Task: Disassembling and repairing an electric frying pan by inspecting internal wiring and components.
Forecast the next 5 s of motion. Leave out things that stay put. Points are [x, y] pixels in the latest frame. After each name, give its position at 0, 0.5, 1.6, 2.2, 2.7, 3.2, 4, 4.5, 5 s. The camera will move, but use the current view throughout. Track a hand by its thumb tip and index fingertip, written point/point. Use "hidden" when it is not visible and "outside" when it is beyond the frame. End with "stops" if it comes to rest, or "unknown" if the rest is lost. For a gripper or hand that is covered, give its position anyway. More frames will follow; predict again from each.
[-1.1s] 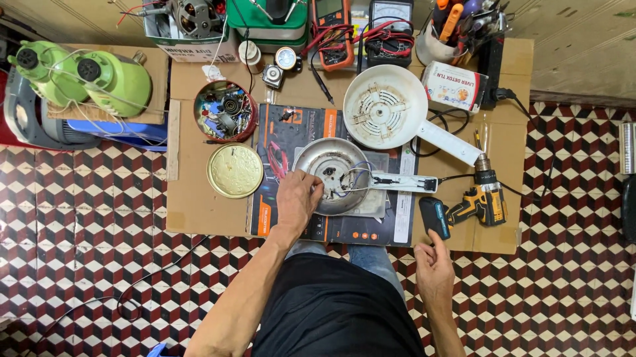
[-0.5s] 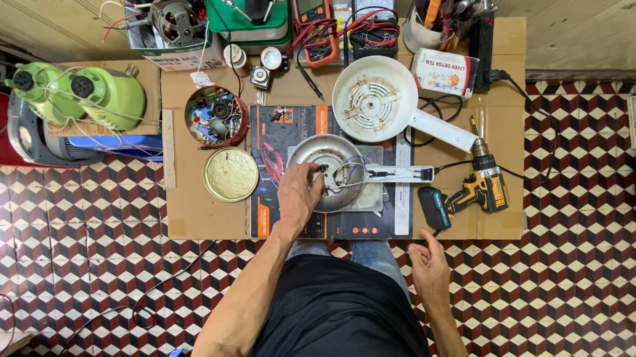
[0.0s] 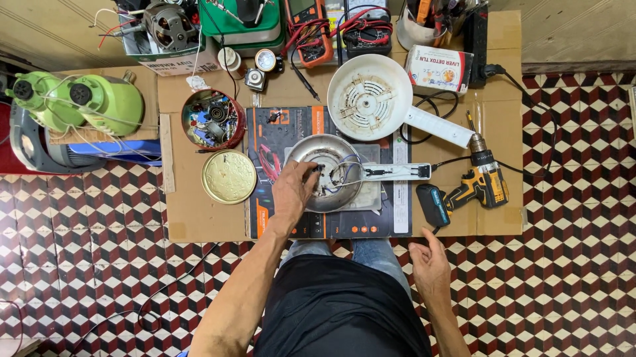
left hand: [317, 174]/[313, 165] [319, 173]/[315, 166] [334, 174]/[330, 170] [325, 167]/[322, 170] [328, 174]/[327, 174] [330, 175]/[326, 175] [330, 174]/[328, 174] [326, 177]/[320, 179] [385, 212]/[387, 222]
right hand: [412, 246]/[422, 231] [412, 246]/[424, 231] [404, 244]/[415, 228] [405, 243]/[416, 229] [405, 244]/[416, 230] [405, 245]/[416, 231] [405, 245]/[416, 231] [441, 216]/[437, 211] [428, 170]/[427, 154]

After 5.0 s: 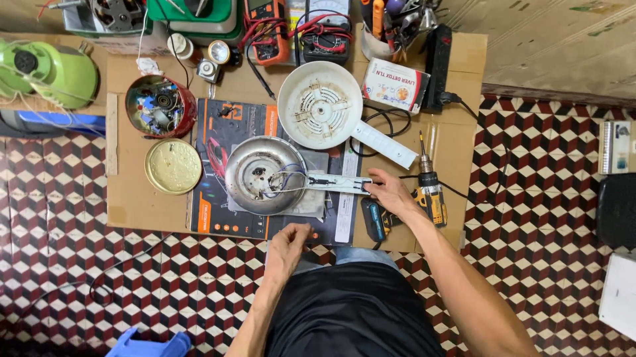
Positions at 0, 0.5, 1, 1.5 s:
left hand: [307, 226]/[311, 235] [336, 218]/[335, 214] [308, 198]/[308, 194] [303, 201]/[303, 195]
right hand: [367, 187]/[372, 170] [367, 193]/[367, 176] stops

